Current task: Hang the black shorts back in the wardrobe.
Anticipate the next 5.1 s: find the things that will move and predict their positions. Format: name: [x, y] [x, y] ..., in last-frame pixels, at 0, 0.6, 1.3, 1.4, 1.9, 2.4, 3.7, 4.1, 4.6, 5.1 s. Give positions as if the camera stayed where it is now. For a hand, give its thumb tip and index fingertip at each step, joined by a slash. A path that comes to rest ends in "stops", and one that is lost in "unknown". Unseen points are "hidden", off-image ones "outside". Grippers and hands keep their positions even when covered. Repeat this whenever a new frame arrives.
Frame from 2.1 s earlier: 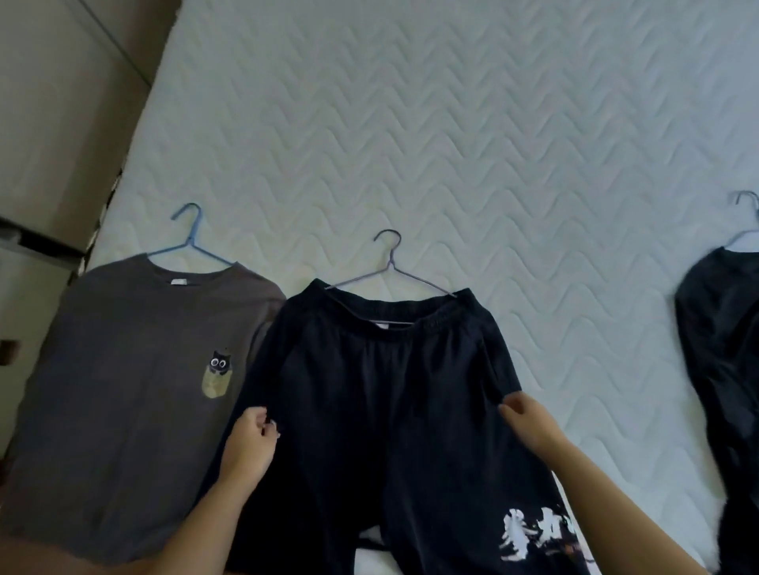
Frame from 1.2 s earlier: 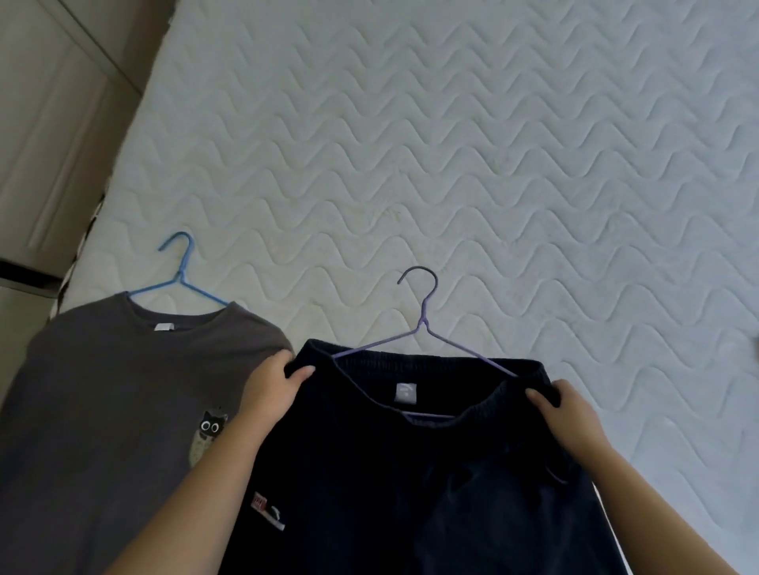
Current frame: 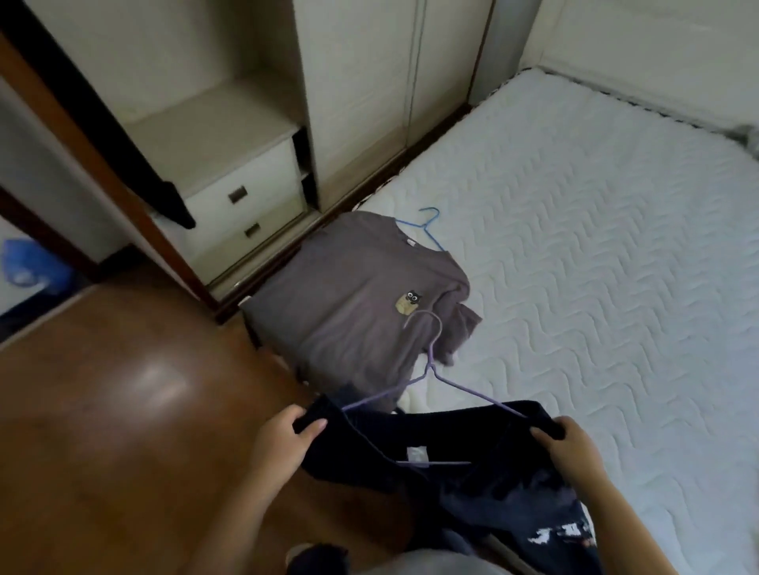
black shorts on purple hanger: [445, 480] [97, 448] [104, 199] [123, 179] [155, 126] [201, 49] outside outside outside outside
long black trousers on purple hanger: [95, 119] [95, 119] [95, 119] [95, 119] [95, 119] [95, 119] outside outside outside outside
left hand: [323, 413]/[311, 412] outside outside [23, 179]/[11, 183] [142, 90]/[130, 95] outside outside outside outside outside
right hand: [531, 433]/[544, 432] [198, 325]/[216, 320] [187, 157]/[188, 153] [206, 148]/[203, 140] [271, 129]/[275, 129] outside/[276, 4] outside outside outside outside

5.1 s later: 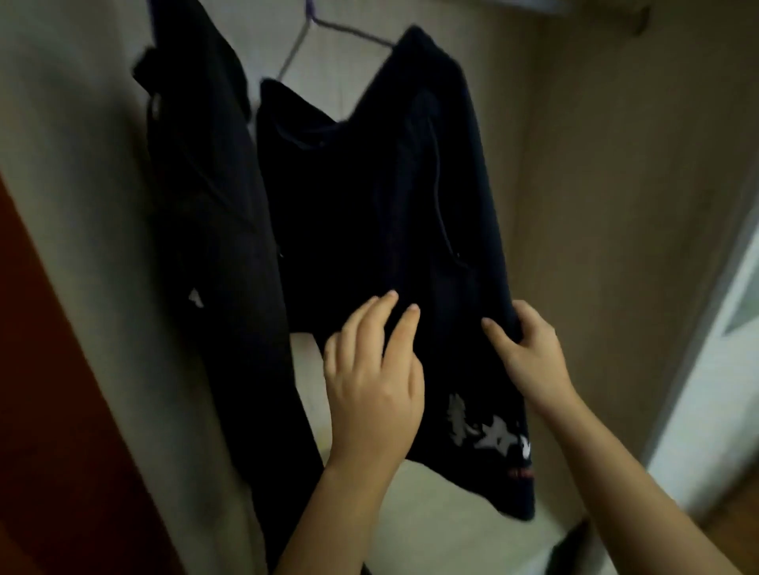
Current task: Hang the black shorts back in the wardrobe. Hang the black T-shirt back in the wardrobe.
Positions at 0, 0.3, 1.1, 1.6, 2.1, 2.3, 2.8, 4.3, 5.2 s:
black shorts on purple hanger: [391, 261] [421, 426] stops
left hand: [400, 338]/[411, 304] [438, 538]/[449, 506] outside unknown
right hand: [483, 317]/[482, 314] [561, 533]/[561, 527] unknown

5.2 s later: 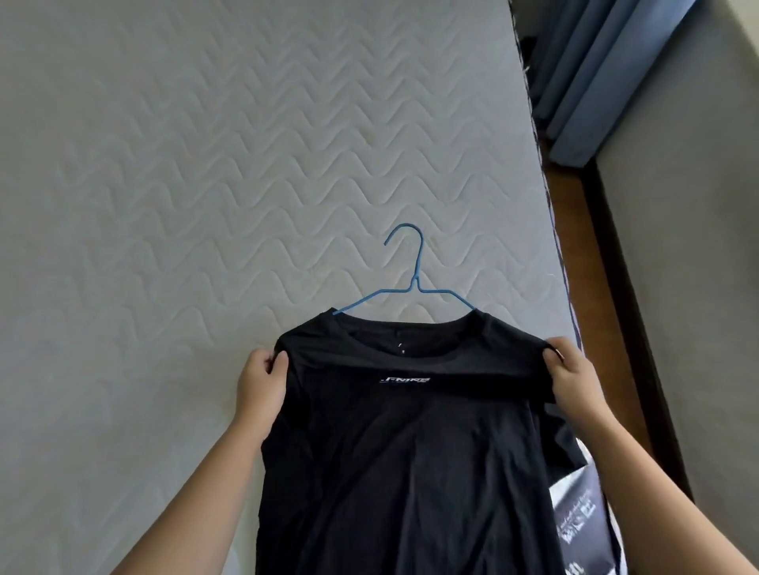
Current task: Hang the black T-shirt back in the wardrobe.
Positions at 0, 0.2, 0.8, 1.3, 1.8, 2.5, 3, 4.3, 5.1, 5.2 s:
black T-shirt on blue hanger: [413, 462] [415, 506] outside hidden hidden hidden hidden outside outside outside
left hand: [282, 351]/[282, 359] [254, 382]/[250, 375] outside unknown
right hand: [546, 349]/[535, 353] [583, 387]/[569, 394] outside unknown

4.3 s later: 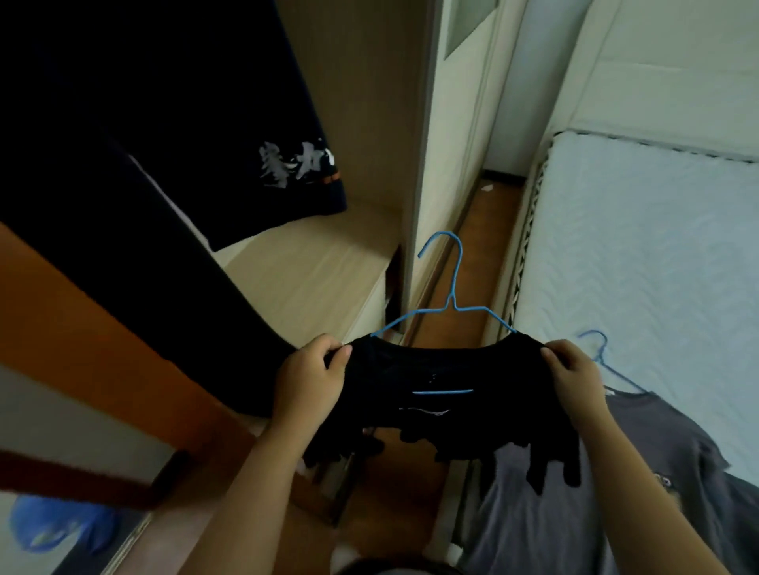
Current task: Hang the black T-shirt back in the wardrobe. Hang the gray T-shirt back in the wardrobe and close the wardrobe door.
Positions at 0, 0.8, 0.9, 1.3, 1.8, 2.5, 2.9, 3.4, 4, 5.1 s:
black shorts on purple hanger: [202, 107] [202, 107] [202, 107] [202, 107] [202, 107] outside outside outside [243, 112] hidden
black T-shirt on blue hanger: [445, 409] [421, 284] [416, 259] [356, 161] [318, 88] outside [133, 22] [201, 43] [209, 24] [209, 24]
left hand: [347, 342]/[344, 352] [374, 120]/[365, 137] [374, 79]/[364, 98] outside outside outside outside outside [401, 142]/[406, 142] [538, 339]/[542, 340]
right hand: [541, 350]/[537, 356] [518, 155]/[512, 159] [514, 128]/[509, 130] outside outside outside outside outside [494, 240]/[493, 236] [661, 404]/[667, 410]

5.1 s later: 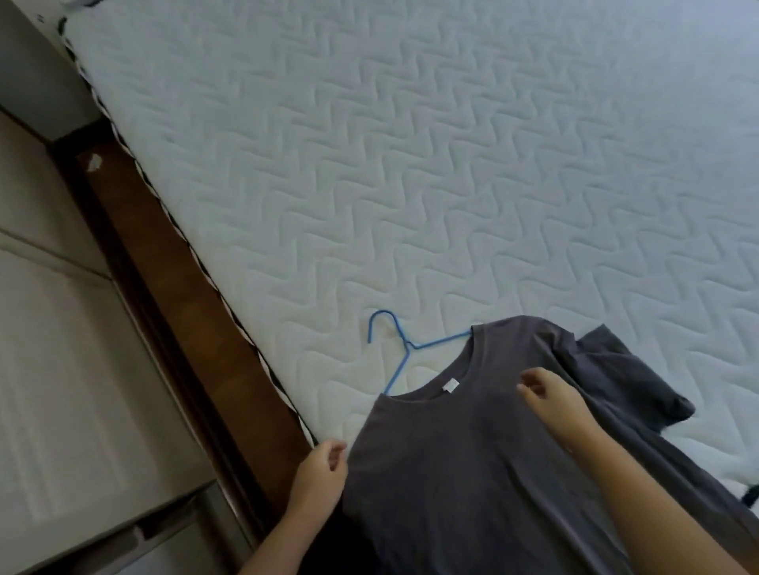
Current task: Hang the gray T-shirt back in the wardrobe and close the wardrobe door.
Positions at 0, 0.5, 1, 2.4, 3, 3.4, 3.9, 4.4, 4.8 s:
gray T-shirt on blue hanger: [522, 474] [493, 444] [514, 468] hidden hidden hidden hidden hidden hidden
left hand: [345, 454]/[350, 448] [376, 421]/[372, 415] [380, 433]/[380, 428] unknown
right hand: [516, 389]/[519, 377] [490, 326]/[491, 315] [529, 357]/[534, 351] unknown

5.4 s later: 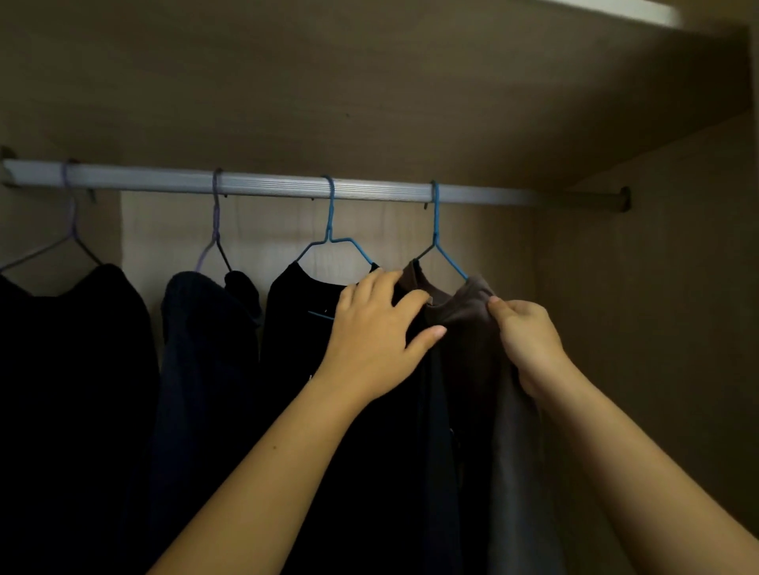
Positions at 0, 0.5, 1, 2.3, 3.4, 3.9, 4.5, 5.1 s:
black T-shirt on blue hanger: [350, 439] [329, 453] [330, 464] [347, 473] stops
gray T-shirt on blue hanger: [486, 433] [470, 448] [460, 454] [523, 512] [523, 512] hidden hidden hidden
long black trousers on purple hanger: [74, 421] [74, 421] [74, 421] [74, 421] [74, 421] outside outside [96, 561]
left hand: [441, 326]/[422, 297] [348, 301]/[357, 281] [339, 308]/[348, 286] [436, 549]/[415, 461] outside outside outside outside
right hand: [490, 294]/[481, 322] [506, 289]/[499, 322] [504, 299]/[498, 324] outside outside outside outside outside

